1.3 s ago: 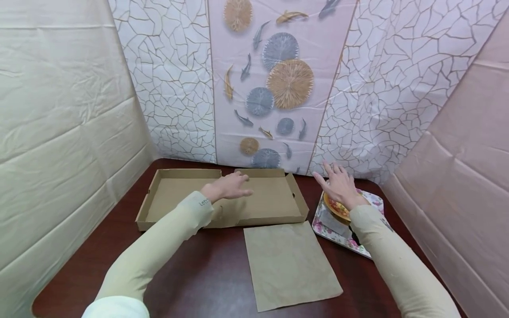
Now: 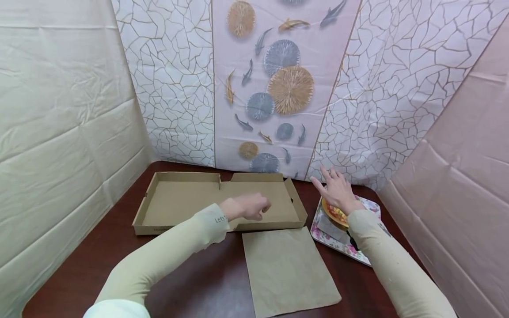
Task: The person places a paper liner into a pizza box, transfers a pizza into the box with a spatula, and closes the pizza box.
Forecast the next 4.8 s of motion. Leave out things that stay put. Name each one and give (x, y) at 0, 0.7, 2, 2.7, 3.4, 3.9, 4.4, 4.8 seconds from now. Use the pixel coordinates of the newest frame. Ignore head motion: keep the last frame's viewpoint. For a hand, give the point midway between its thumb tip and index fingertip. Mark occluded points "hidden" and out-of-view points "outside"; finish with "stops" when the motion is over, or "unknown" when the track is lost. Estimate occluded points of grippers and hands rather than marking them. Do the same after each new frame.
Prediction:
left hand: (267, 214) (275, 224) (285, 242) (285, 241) (288, 241) (290, 238) (288, 233) (286, 228)

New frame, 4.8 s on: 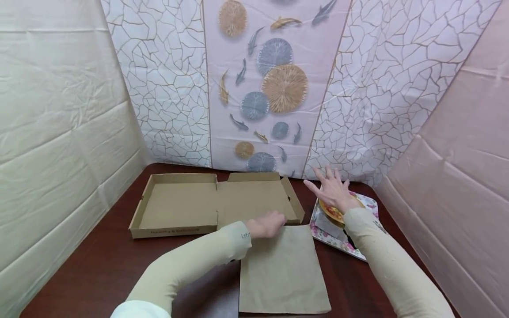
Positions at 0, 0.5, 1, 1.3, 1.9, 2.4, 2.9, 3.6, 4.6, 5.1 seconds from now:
brown paper liner: (281, 266) (278, 254) (272, 238) (269, 231) (260, 219) (254, 212) (248, 209) (239, 202) (224, 197) (214, 194)
left hand: (283, 226) (278, 216) (268, 203) (262, 197) (246, 188) (242, 182) (234, 180) (224, 178) (207, 176) (195, 174)

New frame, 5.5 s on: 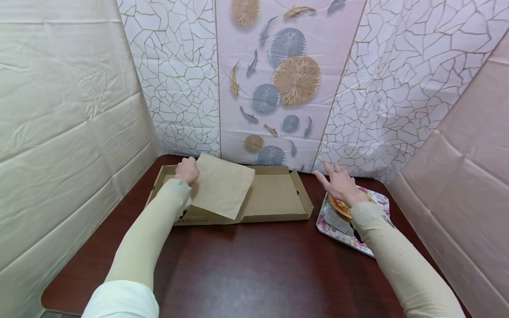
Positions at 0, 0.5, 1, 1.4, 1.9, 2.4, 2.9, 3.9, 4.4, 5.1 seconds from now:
brown paper liner: (220, 185) (212, 182) (206, 185) (201, 187) (196, 189) (194, 191) (193, 194) stops
left hand: (200, 168) (194, 167) (188, 168) (184, 170) (179, 172) (178, 174) (176, 173) (178, 178) (181, 173) (209, 158)

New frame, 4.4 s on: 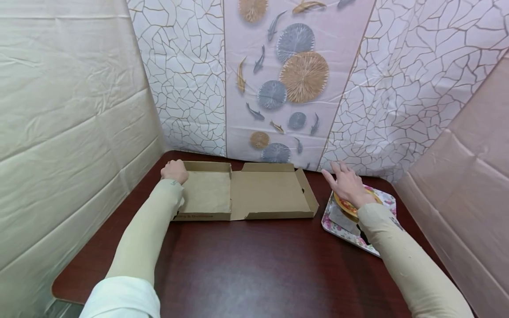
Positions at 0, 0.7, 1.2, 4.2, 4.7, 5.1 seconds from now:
left hand: (187, 169) (215, 154) (221, 156) (269, 165) (291, 175) (304, 183)
right hand: (331, 165) (329, 163) (335, 163) (399, 237) stops

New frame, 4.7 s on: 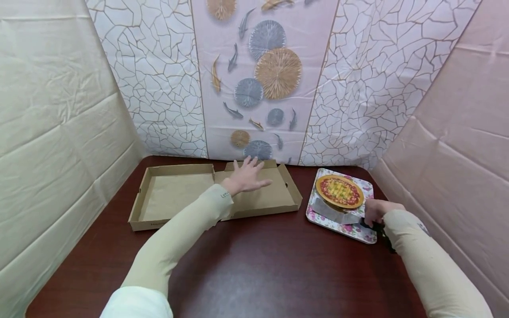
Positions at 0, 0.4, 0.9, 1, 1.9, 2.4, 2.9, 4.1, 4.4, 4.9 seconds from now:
metal spatula with black handle: (353, 219) (353, 219) (353, 219) (353, 219) (353, 219) (353, 212) (350, 210) (316, 201) (318, 199) (333, 199)
left hand: (272, 171) (285, 178) (297, 187) (304, 191) (315, 204) (315, 206) unknown
right hand: (374, 222) (374, 222) (374, 222) (373, 222) (373, 223) (373, 222) (373, 222) (374, 212) (383, 209) (405, 208)

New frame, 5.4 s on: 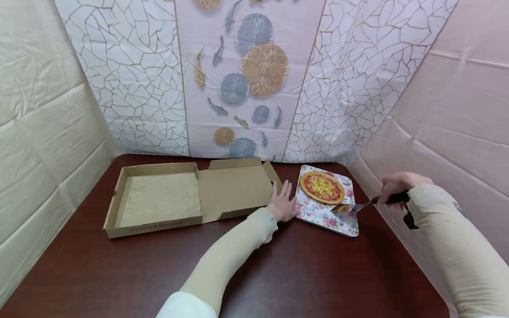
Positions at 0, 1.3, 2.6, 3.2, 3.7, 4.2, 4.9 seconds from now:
metal spatula with black handle: (365, 206) (359, 211) (353, 206) (350, 204) (348, 203) (346, 202) (344, 202)
right hand: (390, 206) (377, 220) (366, 214) (361, 212) (359, 211) (356, 210) (353, 209)

